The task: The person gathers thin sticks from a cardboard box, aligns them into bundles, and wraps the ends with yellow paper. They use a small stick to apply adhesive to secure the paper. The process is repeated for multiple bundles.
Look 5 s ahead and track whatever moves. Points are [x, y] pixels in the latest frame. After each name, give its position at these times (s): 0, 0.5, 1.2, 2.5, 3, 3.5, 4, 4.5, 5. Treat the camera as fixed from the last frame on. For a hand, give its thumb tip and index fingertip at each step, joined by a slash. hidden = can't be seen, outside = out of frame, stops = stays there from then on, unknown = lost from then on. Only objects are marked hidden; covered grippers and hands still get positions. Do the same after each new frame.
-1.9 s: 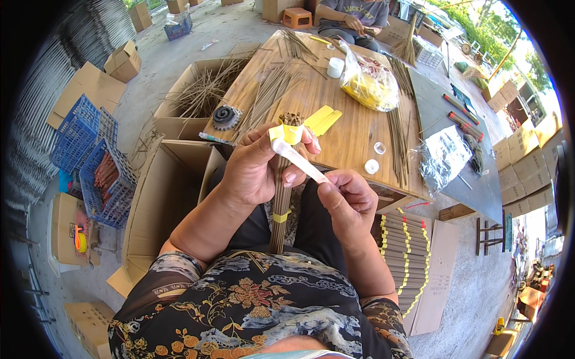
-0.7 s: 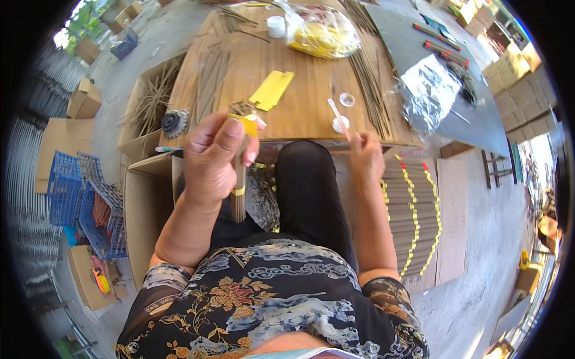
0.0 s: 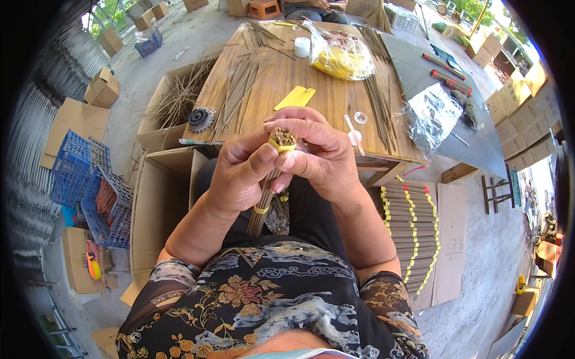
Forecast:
bundle of thin brown sticks with yellow bands: [268, 190] [250, 204] [236, 204] [188, 152] [234, 153] [316, 98] [229, 161] [236, 171] [235, 173]
left hand: [264, 145]/[296, 144] [235, 144]/[283, 148] [213, 148]/[256, 135] [161, 108]/[183, 97] [150, 108]/[164, 97] [207, 121]/[218, 115] [194, 88]/[210, 74] [190, 82]/[211, 72] [194, 81]/[202, 81]
right hand: [279, 162]/[273, 128] [270, 163]/[255, 129] [252, 152]/[236, 126] [291, 143]/[285, 151] [241, 193]/[269, 131] [294, 99]/[287, 88] [221, 175]/[230, 172] [222, 173]/[234, 180] [218, 173]/[230, 179]

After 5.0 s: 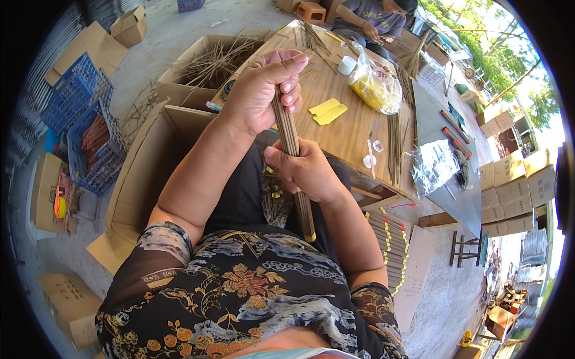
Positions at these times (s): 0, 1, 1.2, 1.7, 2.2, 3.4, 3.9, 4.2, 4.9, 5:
bundle of thin brown sticks with yellow bands: [292, 154] [287, 144] [292, 147] [287, 109] [306, 122] [236, 206] [253, 199] [248, 185] [234, 162] [233, 164]
left hand: [299, 57]/[301, 60] [302, 61]/[313, 64] [258, 35]/[306, 46] [326, 101]/[311, 81] [316, 125]/[310, 58] [291, 158]/[293, 176] [287, 170]/[291, 188] [281, 155]/[283, 174] [261, 136]/[265, 150] [261, 137]/[265, 151]
right hand: [269, 148]/[274, 158] [268, 139]/[270, 140] [270, 143]/[269, 140] [269, 140]/[285, 111] [327, 133]/[346, 109] [302, 164]/[299, 150] [296, 183]/[292, 173] [288, 169]/[281, 153] [299, 146]/[300, 135] [300, 144]/[300, 136]

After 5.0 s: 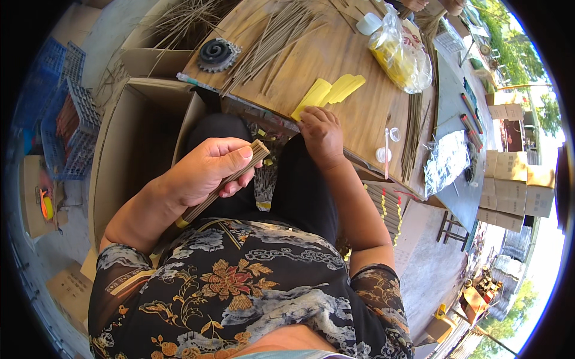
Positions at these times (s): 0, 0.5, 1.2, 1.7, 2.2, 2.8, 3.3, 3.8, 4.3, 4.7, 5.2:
bundle of thin brown sticks with yellow bands: [214, 193] [209, 203] [213, 210] [212, 212] [234, 212] [253, 211] [254, 214] [265, 191] [280, 214] [272, 236] [264, 251]
yellow paper strip: [312, 97] [317, 94] [313, 96] [356, 94] [280, 205] [288, 217] [286, 211] [274, 187] [261, 184] [277, 199] [278, 207]
small pile of yellow paper strips: [340, 90] [339, 88] [338, 90] [326, 93] stops
left hand: [252, 149]/[257, 167] [246, 157]/[254, 176] [252, 167]/[259, 183] [253, 167]/[260, 180] [260, 185]/[269, 193] [266, 201]/[283, 190] [265, 195]/[278, 203] [264, 193]/[279, 183] [280, 213]/[279, 160] [286, 224]/[275, 152] [292, 235]/[294, 172]
right hand: [302, 125]/[303, 115] [318, 98]/[321, 99] [312, 111]/[313, 106] [375, 82]/[380, 77] [277, 195]/[279, 191] [276, 199]/[287, 201] [273, 203]/[291, 200] [276, 198]/[300, 192] [292, 219]/[280, 207] [299, 231]/[291, 213] [297, 246]/[295, 225]

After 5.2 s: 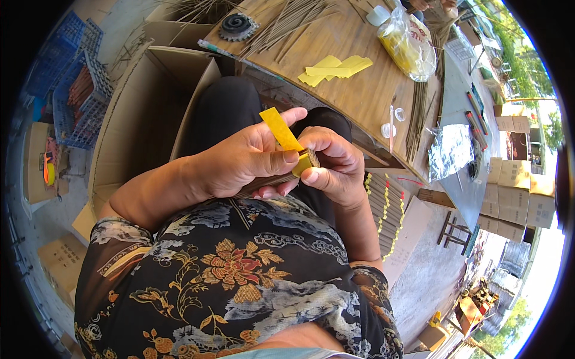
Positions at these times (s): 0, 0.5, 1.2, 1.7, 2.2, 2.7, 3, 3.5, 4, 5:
bundle of thin brown sticks with yellow bands: [265, 182] [260, 189] [262, 193] [275, 154] [250, 170] [260, 174] [283, 179] [322, 192] [367, 163] [319, 151]
small flat glue applicator stick: [391, 128] [391, 128] [391, 128] [391, 128] [391, 128] [391, 128] [391, 128] [391, 128] [385, 121] [364, 95]
yellow paper strip: [285, 135] [298, 160] [302, 195] [299, 147] [293, 139] [300, 146] [310, 163] [354, 167] [399, 134] [370, 75]
left hand: [297, 151]/[301, 116] [298, 163]/[318, 131] [306, 168]/[325, 164] [288, 137]/[295, 123] [284, 131]/[293, 130] [289, 132]/[303, 138] [308, 166]/[321, 157] [359, 171]/[354, 175] [405, 121]/[398, 126] [355, 45]/[386, 73]
right hand: [300, 176]/[300, 154] [309, 173]/[309, 163] [317, 197]/[307, 185] [284, 169]/[306, 154] [292, 157]/[306, 155] [301, 161]/[316, 132] [307, 188]/[319, 145] [341, 196]/[360, 154] [385, 135]/[385, 144] [367, 153]/[381, 126]

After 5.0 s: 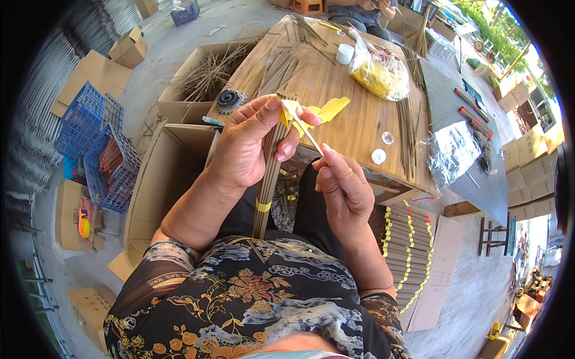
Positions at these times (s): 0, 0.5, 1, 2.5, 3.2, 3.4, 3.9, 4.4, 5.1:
bundle of thin brown sticks with yellow bands: [269, 178] [252, 180] [251, 178] [307, 160] [283, 186] [277, 196] [278, 197] [280, 193] [275, 191]
small flat glue applicator stick: [304, 129] [280, 133] [281, 132] [379, 155] stops
yellow paper strip: [288, 113] [266, 112] [268, 111] [325, 126] [317, 143] [311, 151] [309, 152] [310, 146] [305, 141]
left hand: [267, 98]/[303, 106] [248, 107]/[286, 107] [251, 105]/[286, 107] [319, 112]/[330, 119] [302, 137]/[323, 140] [295, 138]/[325, 149] [293, 131]/[326, 148] [295, 125]/[329, 141] [288, 119]/[329, 137]
right hand: [324, 174]/[325, 148] [302, 175]/[301, 152] [303, 175]/[303, 152] [389, 169]/[386, 175] [305, 159]/[314, 128] [309, 164]/[315, 133] [313, 162]/[318, 133] [320, 150]/[315, 124] [321, 147]/[314, 117]

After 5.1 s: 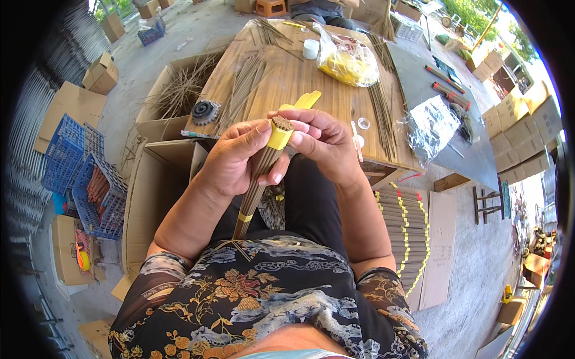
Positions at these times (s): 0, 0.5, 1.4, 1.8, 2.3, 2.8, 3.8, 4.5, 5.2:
bundle of thin brown sticks with yellow bands: [255, 187] [247, 136] [393, 145] [417, 246] [393, 284] [387, 287] hidden hidden hidden
yellow paper strip: [279, 136] [229, 42] [437, 224] [448, 241] hidden hidden hidden hidden hidden
left hand: [258, 117]/[300, 129] [211, 40]/[247, 39] [361, 128]/[358, 109] [338, 123]/[338, 119] [335, 120]/[332, 116] [266, 116]/[267, 118] [199, 230]/[199, 232] [207, 231]/[203, 231] [210, 229]/[208, 229]
right hand: [294, 139]/[284, 112] [252, 186]/[246, 166] [369, 180]/[364, 162] [405, 245]/[401, 247] [384, 276]/[383, 283] [395, 274]/[393, 278] [344, 149]/[345, 167] [326, 149]/[331, 165] [330, 150]/[335, 167]

